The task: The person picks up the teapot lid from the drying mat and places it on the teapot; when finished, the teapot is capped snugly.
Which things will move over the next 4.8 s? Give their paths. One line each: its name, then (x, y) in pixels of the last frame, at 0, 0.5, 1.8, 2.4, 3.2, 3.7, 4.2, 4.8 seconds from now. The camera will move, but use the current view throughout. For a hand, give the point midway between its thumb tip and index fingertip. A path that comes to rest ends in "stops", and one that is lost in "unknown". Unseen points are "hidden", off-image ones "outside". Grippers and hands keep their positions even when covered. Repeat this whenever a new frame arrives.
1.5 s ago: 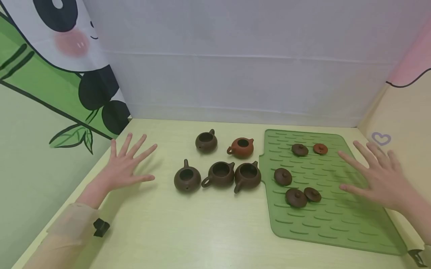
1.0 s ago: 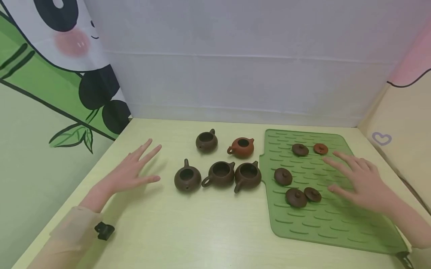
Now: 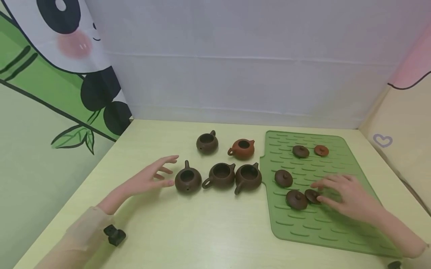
small dark brown teapot lid: (312, 197) (313, 196) (264, 168) (223, 155) (194, 159) (187, 168) (186, 174) (187, 176)
left hand: (171, 168) (175, 177) stops
right hand: (307, 193) (308, 196) (263, 167) (222, 155) (192, 158) (184, 167) (182, 172) (182, 174)

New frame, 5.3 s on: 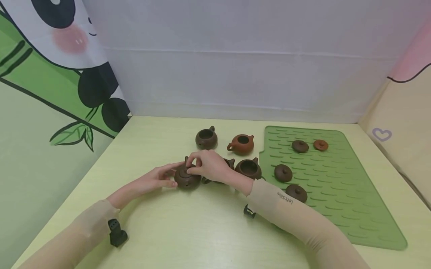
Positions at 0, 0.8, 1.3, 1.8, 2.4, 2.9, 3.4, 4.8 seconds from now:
left hand: (177, 173) (177, 172) (170, 169) (173, 152) (197, 152) (208, 160) (208, 164) (205, 165)
right hand: (182, 170) (203, 168) (240, 163) (263, 161) (281, 172) (284, 178) (287, 185) (292, 191)

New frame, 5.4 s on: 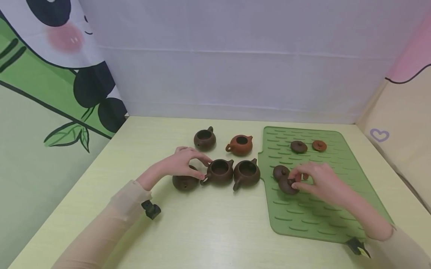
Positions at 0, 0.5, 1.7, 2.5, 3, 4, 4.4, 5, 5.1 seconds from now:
large dark brown teapot lid: (289, 185) (273, 172) (234, 151) (225, 153) (222, 156) (220, 165) stops
right hand: (284, 183) (270, 171) (230, 149) (221, 150) (218, 153) (215, 162) stops

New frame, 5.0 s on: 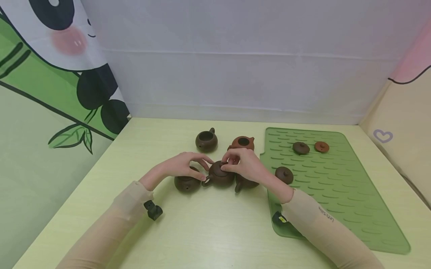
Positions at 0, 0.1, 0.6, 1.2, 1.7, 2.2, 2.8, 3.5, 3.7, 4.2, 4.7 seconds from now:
left hand: (205, 171) (204, 171) (204, 171) (204, 171) (204, 171) (207, 166) (227, 161) (234, 167) stops
right hand: (216, 166) (216, 166) (217, 165) (235, 160) (252, 156) (268, 154) (277, 157) (281, 167) (281, 171) stops

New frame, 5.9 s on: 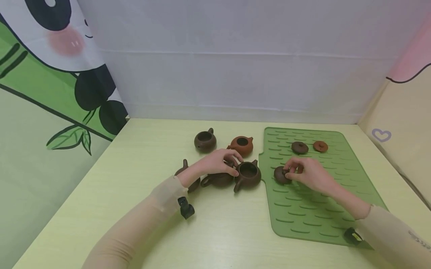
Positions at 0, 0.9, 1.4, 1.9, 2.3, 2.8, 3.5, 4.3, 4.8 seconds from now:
domed dark brown teapot lid: (283, 175) (271, 163) (268, 162) (260, 164) (253, 166) (251, 170) stops
left hand: (234, 168) (234, 168) (236, 170) (236, 170) (236, 170) (236, 170) (236, 170) (236, 169) (228, 146)
right hand: (279, 173) (268, 161) (265, 160) (256, 161) (250, 163) (247, 167) (246, 169) stops

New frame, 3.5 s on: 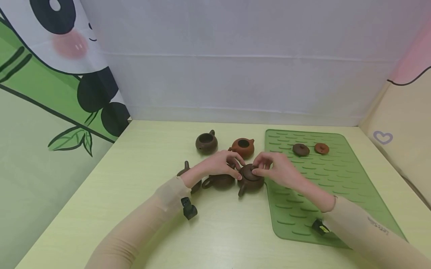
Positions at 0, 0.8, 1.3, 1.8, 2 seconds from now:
left hand: (237, 171) (237, 171) (229, 147) (213, 122) (211, 120)

